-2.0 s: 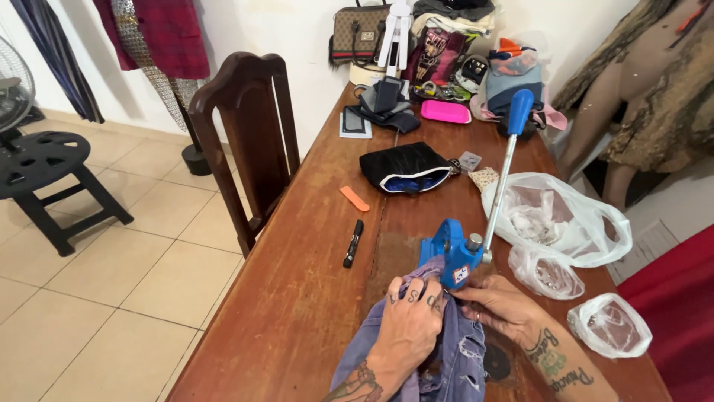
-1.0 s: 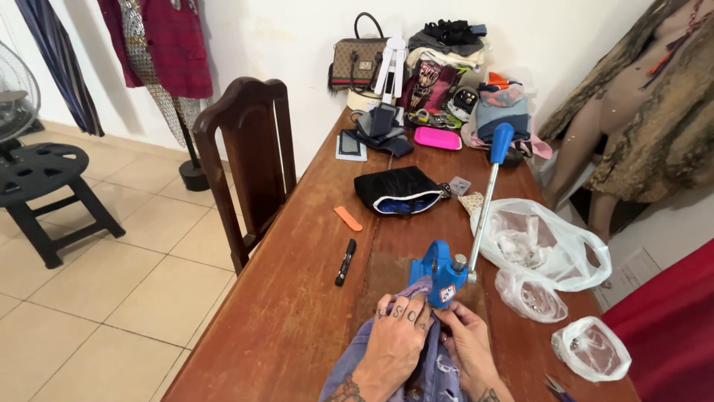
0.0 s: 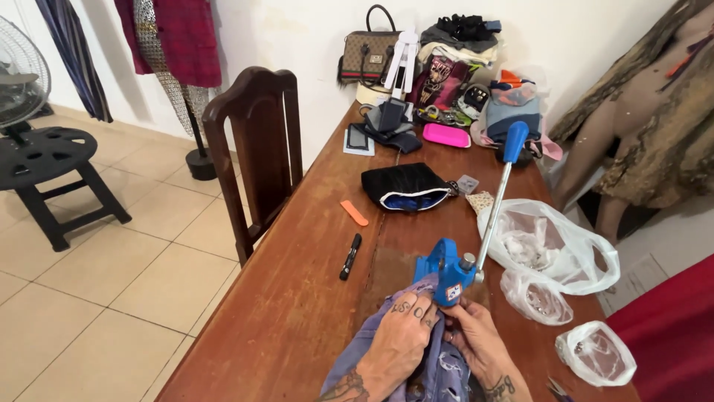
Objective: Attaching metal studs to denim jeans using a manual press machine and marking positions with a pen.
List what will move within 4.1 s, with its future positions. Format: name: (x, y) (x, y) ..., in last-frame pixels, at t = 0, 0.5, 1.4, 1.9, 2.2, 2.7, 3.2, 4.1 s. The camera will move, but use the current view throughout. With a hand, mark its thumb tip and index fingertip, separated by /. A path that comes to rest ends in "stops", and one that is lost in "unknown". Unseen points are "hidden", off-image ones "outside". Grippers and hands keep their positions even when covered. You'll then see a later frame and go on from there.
left hand: (437, 317)/(434, 312) (434, 304)/(435, 309) (428, 306)/(435, 314) (427, 307)/(434, 320) (427, 306)/(430, 325) (425, 307)/(432, 321) (430, 307)/(438, 313) (437, 319)/(430, 298)
right hand: (439, 302)/(444, 302) (440, 304)/(441, 301) (436, 309)/(439, 308) (437, 305)/(442, 307) (437, 306)/(441, 308) (434, 307)/(439, 306) (433, 305)/(435, 305) (444, 336)/(445, 312)

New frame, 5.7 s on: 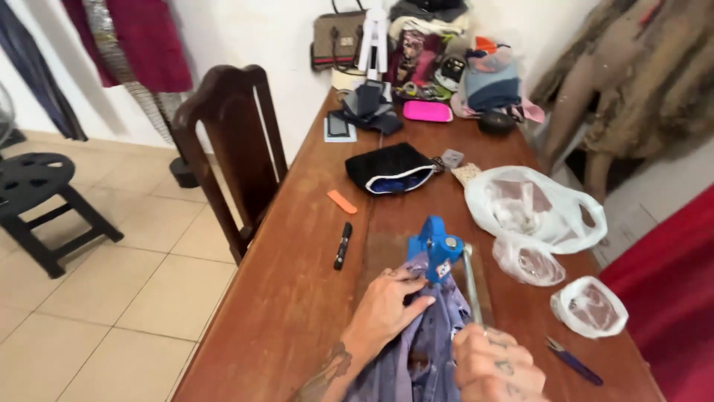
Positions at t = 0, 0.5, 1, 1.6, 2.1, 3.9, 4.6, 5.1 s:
purple denim jeans: (422, 344) (427, 332) (434, 334) (430, 328) (424, 325) outside (433, 401) (429, 397)
blue hand press with lever: (440, 251) (455, 247) (477, 240) (442, 258) stops
small metal press die: hidden hidden hidden hidden hidden outside (442, 334) (454, 292)
left hand: (435, 301)/(432, 284) (437, 300)/(433, 286) (434, 301)/(430, 283) (411, 277)/(389, 252) (428, 267)/(433, 272) outside (421, 370)/(430, 372) (415, 377)/(426, 378)

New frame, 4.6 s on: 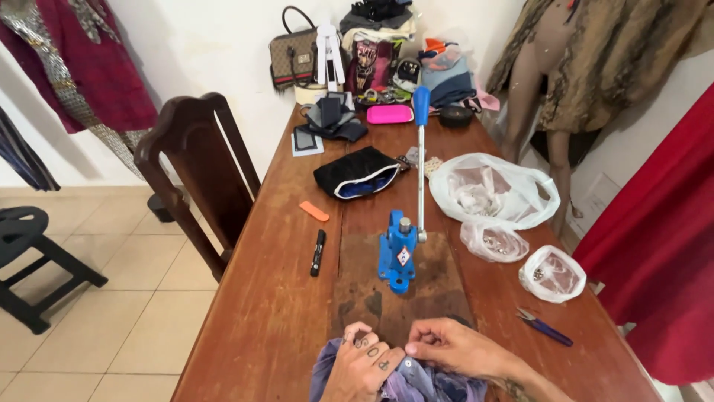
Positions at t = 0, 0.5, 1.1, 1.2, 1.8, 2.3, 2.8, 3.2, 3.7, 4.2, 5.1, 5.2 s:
purple denim jeans: (406, 380) (400, 376) (368, 371) (366, 368) (425, 338) (406, 361) (403, 367) (400, 371) (405, 361) (413, 362) (411, 357) (409, 356)
small metal press die: (411, 317) (419, 276) (399, 281) stops
left hand: (389, 353)/(400, 353) (383, 360)/(397, 360) (392, 359)/(396, 365) (387, 358)/(395, 359) (397, 309)/(397, 313) (404, 331)/(400, 335) (416, 345)/(404, 350) (402, 334)/(401, 345) (403, 320)/(411, 332) (394, 320)/(404, 330) (417, 318)/(410, 306) (417, 323)/(410, 315)
right hand: (403, 347)/(417, 357) (414, 284)/(421, 275) (396, 290)/(405, 273) (408, 295)/(419, 275) (471, 304)/(460, 295) (440, 321)/(428, 306) (416, 367)/(414, 319) (421, 357)/(414, 327) (437, 324)/(423, 318) (447, 314)/(429, 315) (441, 291)/(423, 289) (444, 294)/(437, 286)

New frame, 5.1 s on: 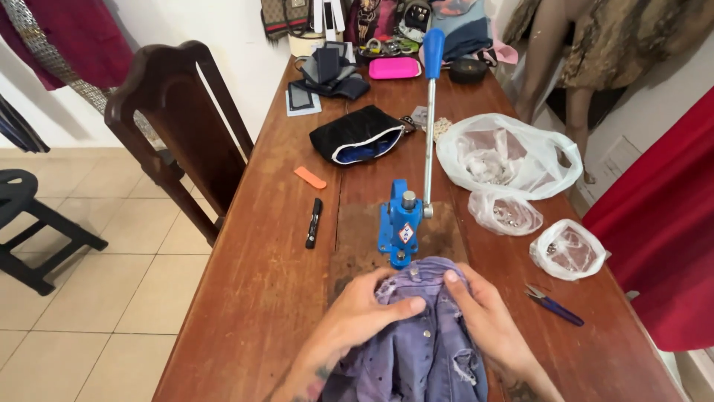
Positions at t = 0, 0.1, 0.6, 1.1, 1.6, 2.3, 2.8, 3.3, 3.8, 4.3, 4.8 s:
purple denim jeans: (415, 341) (413, 340) (405, 342) (403, 340) (401, 342) (410, 349) (401, 347) (409, 341) (407, 349) (405, 356) (406, 362)
left hand: (423, 303)/(415, 286) (423, 307)/(415, 297) (407, 291)/(415, 274) (408, 289)/(418, 276) (427, 313)/(419, 279) (414, 296)/(404, 299) (402, 284)/(386, 284) (401, 390)/(408, 354) (402, 382)/(405, 329) outside/(425, 377) outside/(423, 381)
right hand: (450, 271)/(429, 267) (454, 275)/(446, 264) (436, 377)/(451, 343) (438, 358)/(437, 361) (432, 345)/(439, 357) (440, 300)/(428, 287) (430, 303)/(432, 304) (431, 287)/(448, 289) (429, 364)/(417, 324) (442, 400)/(423, 378) (448, 390)/(424, 367)

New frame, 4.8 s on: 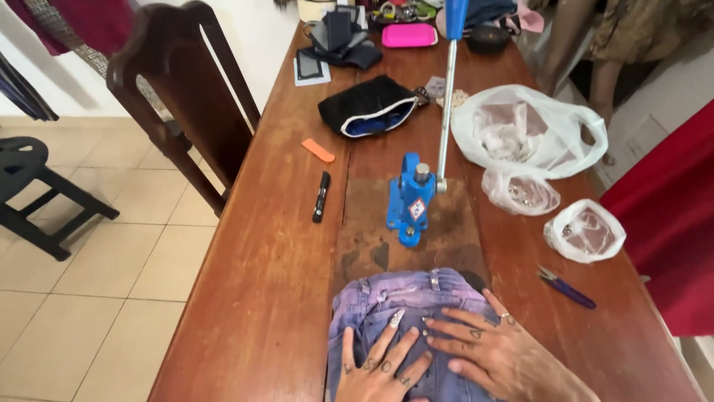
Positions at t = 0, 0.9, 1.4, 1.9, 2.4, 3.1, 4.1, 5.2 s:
purple denim jeans: (411, 337) (423, 338) (405, 338) (402, 339) (406, 348) (403, 353) (408, 355) (421, 349)
left hand: (427, 394)/(427, 357) (328, 332)/(325, 329) (325, 299)/(320, 278) (383, 371)/(378, 316) (391, 368)/(390, 336) (385, 375)/(378, 328) (389, 394)/(378, 341) (432, 308)/(424, 313)
right hand: (453, 366)/(428, 343) (533, 289)/(534, 280) (475, 311)/(482, 294) (454, 372)/(449, 302) (459, 362)/(452, 335) (458, 377)/(455, 324) (465, 399)/(460, 358) (446, 288)/(450, 288)

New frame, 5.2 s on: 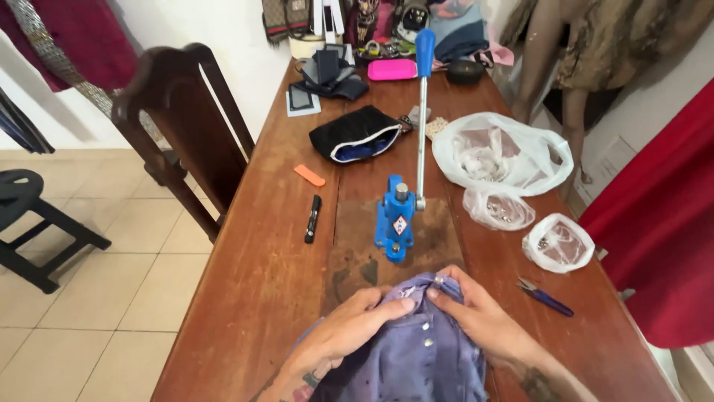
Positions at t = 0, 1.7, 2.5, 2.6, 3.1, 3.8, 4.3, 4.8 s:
purple denim jeans: (407, 348) (419, 334) (417, 335) (417, 335) (416, 337) (412, 364) (395, 395) (403, 397)
left hand: (414, 306)/(409, 313) (386, 347)/(371, 329) unknown
right hand: (429, 290)/(433, 290) (546, 243)/(538, 242) (513, 215)/(506, 215) (504, 200)/(514, 205) (527, 247)/(518, 237) (445, 278)/(436, 267) (426, 382)/(411, 376) (451, 389)/(445, 383)

